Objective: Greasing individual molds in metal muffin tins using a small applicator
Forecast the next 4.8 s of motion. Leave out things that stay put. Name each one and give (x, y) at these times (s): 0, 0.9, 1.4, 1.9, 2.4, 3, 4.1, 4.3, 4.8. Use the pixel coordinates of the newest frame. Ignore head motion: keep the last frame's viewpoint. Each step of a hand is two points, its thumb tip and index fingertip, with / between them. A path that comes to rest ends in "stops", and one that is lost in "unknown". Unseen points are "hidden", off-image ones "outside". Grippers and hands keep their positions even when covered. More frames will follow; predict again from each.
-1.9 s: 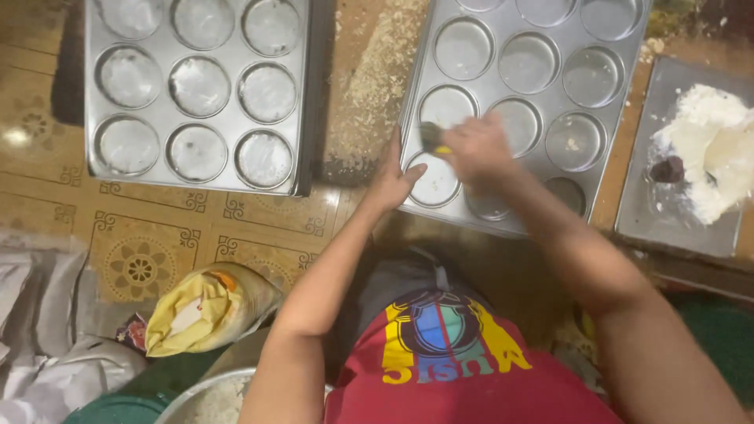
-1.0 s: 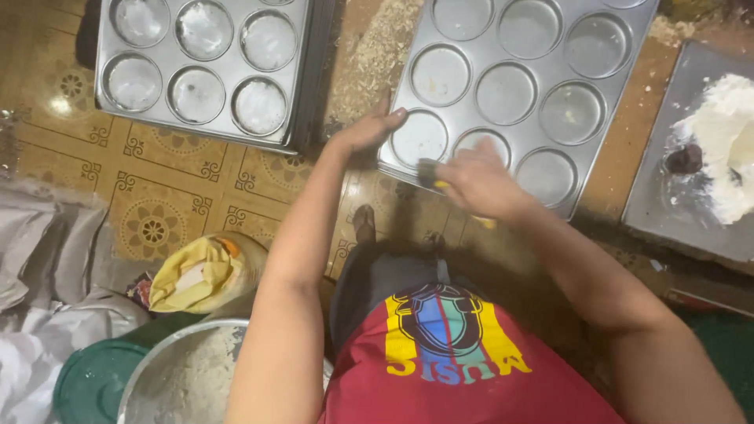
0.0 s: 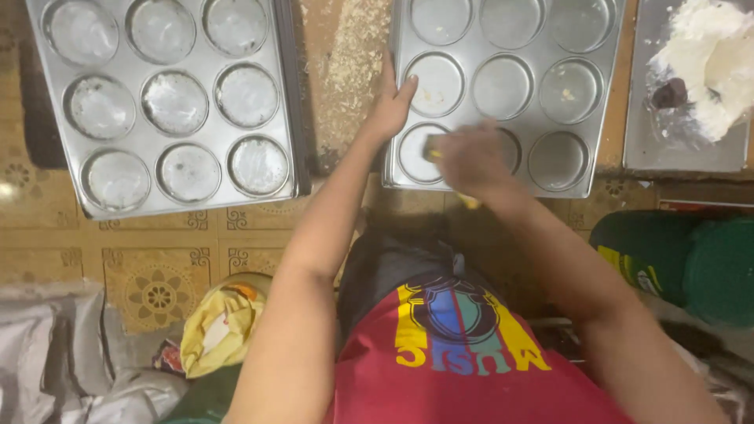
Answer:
yellow-handled scraper: (443, 163) (555, 173) (543, 117) (595, 70) (445, 100) (448, 106) outside outside outside
left hand: (413, 76)/(384, 47) (412, 75)/(376, 47) (417, 74)/(382, 50) (418, 73)/(386, 57) (395, 73)/(372, 59) (396, 75)/(368, 67) (414, 71)/(389, 38) (418, 69)/(395, 31) (418, 69)/(396, 33)
right hand: (435, 155)/(431, 157) (558, 175)/(559, 172) (541, 110)/(541, 101) (594, 74)/(590, 64) (442, 106)/(437, 107) (442, 113)/(434, 119) outside outside outside

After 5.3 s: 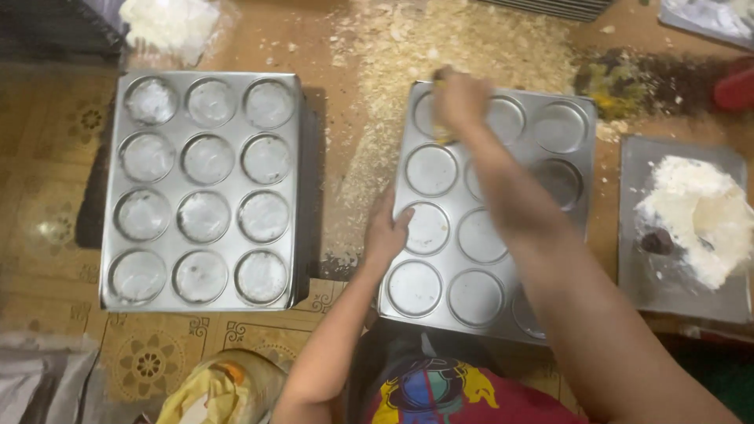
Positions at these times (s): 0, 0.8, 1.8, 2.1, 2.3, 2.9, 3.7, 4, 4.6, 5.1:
yellow-handled scraper: (443, 108) (574, 133) (533, 141) (525, 178) (527, 152) (510, 136) (468, 142) (444, 137) (546, 163) (543, 200)
right hand: (443, 88)/(437, 80) (584, 109)/(575, 109) (534, 124)/(538, 122) (521, 168)/(524, 158) (530, 143)/(530, 133) (504, 130)/(480, 128) (459, 128)/(457, 131) (446, 119)/(436, 119) (549, 148)/(554, 139) (540, 187)/(538, 180)

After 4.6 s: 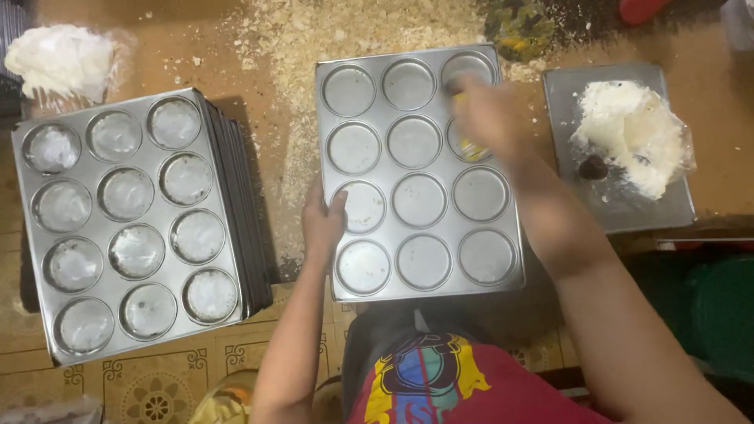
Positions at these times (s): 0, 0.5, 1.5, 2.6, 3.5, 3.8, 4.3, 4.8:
twelve-cup metal muffin tin: (417, 172) (420, 169) (409, 176) (243, 151) (427, 169) (423, 169) (427, 177) (430, 175)
yellow-handled scraper: (463, 118) (474, 155) (474, 227) (527, 219) stops
brown grease applicator: (593, 168) (593, 168) (593, 168) (593, 168) (600, 132) (497, 265) (485, 209) (479, 136)
left hand: (343, 199)/(322, 176) (349, 191)/(327, 170) (328, 195)/(307, 179) (197, 204)/(183, 190) (377, 200)/(334, 176) (368, 250)/(334, 225) (362, 254)/(333, 226) (370, 251)/(341, 231)
right hand: (458, 102)/(462, 92) (463, 143)/(460, 136) (456, 217)/(445, 198) (581, 173)/(582, 169) (608, 123)/(607, 119) (505, 273)/(501, 261) (484, 226)/(480, 212) (480, 149)/(474, 134)

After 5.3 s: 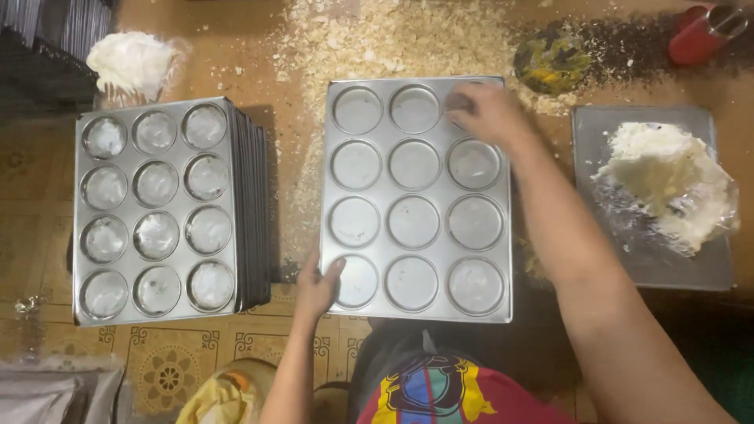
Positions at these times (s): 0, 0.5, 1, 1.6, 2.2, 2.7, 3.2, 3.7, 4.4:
twelve-cup metal muffin tin: (415, 193) (414, 195) (414, 192) (412, 192) (418, 194) (403, 192) (399, 196) (399, 198) (405, 194)
brown grease applicator: (459, 102) (408, 98) (408, 106) stops
flat metal tray with shortening: (652, 197) (652, 197) (652, 197) (641, 205) (603, 209) (591, 209) stops
clear plastic bag: (695, 191) (695, 191) (695, 191) (695, 191) (695, 191) (695, 191) (676, 207) (664, 199) (639, 141)
left hand: (340, 262)/(322, 236) (338, 260)/(322, 231) (347, 260)/(326, 232) (353, 260)/(334, 232) (348, 264)/(328, 233) (345, 258)/(331, 233) (350, 261)/(326, 236) (354, 260)/(319, 239) (359, 255)/(325, 236)
right hand: (450, 118)/(447, 101) (398, 109)/(396, 98) (590, 212)/(597, 207) (603, 281)/(637, 299) (550, 289)/(548, 289) (667, 281)/(661, 259) (655, 234)/(650, 217) (635, 209)/(646, 185) (628, 162)/(622, 145)

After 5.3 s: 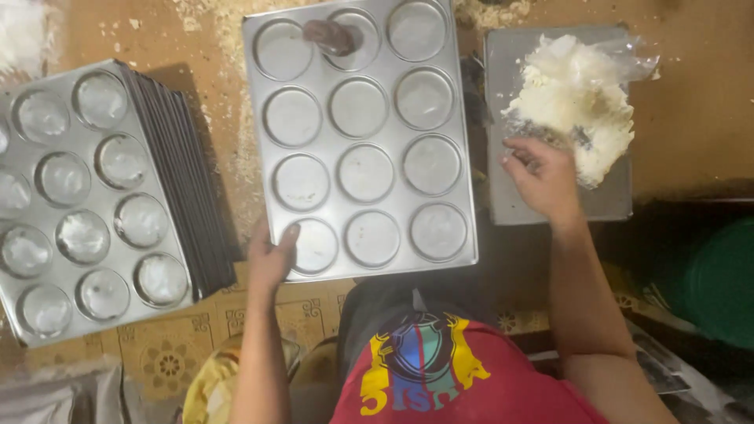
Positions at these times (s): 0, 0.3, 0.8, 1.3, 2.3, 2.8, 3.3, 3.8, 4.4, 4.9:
brown grease applicator: (331, 37) (331, 37) (492, 104) (591, 164) (261, 55) (329, 97) (364, 178) (291, 182) (358, 250) (355, 182)
left hand: (303, 221)/(280, 202) (290, 228)/(270, 198) (292, 229)/(281, 209) (295, 225)/(284, 210) (283, 235)/(257, 200) (294, 227)/(270, 203) (293, 231)/(267, 205) (267, 225)/(269, 202) (261, 226)/(260, 205) (288, 237)/(260, 207)
right hand: (505, 156)/(505, 141) (356, 76)/(369, 42) (504, 100)/(513, 81) (582, 160)/(593, 169) (248, 72)/(254, 61) (321, 107)/(318, 90) (362, 192)/(349, 176) (285, 190)/(283, 172) (360, 267)/(345, 248) (361, 195)/(349, 187)

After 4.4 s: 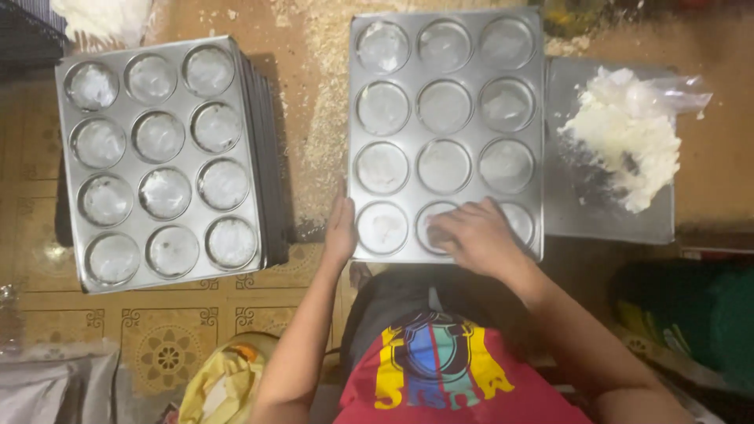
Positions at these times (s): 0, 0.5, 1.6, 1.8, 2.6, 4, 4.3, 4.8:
twelve-cup metal muffin tin: (445, 135) (437, 136) (160, 164) (153, 159) (161, 161) stops
yellow-handled scraper: hidden hidden hidden (538, 196) (563, 181) (444, 255) (447, 257) (519, 239)
brown grease applicator: (439, 231) (440, 168) (549, 173) (642, 183) (622, 181) stops
left hand: (348, 198)/(344, 181) (376, 210)/(350, 180) (92, 245)/(74, 242) (113, 199)/(72, 189) (378, 154)/(341, 137) (370, 162)/(333, 142) (367, 160)/(349, 130) (368, 162)/(347, 136)
right hand: (442, 247)/(431, 226) (447, 179)/(436, 171) (539, 170)/(551, 168) (634, 176)/(643, 175) (559, 180)/(572, 162) (429, 244)/(431, 252) (444, 249)/(439, 251) (513, 229)/(523, 229)

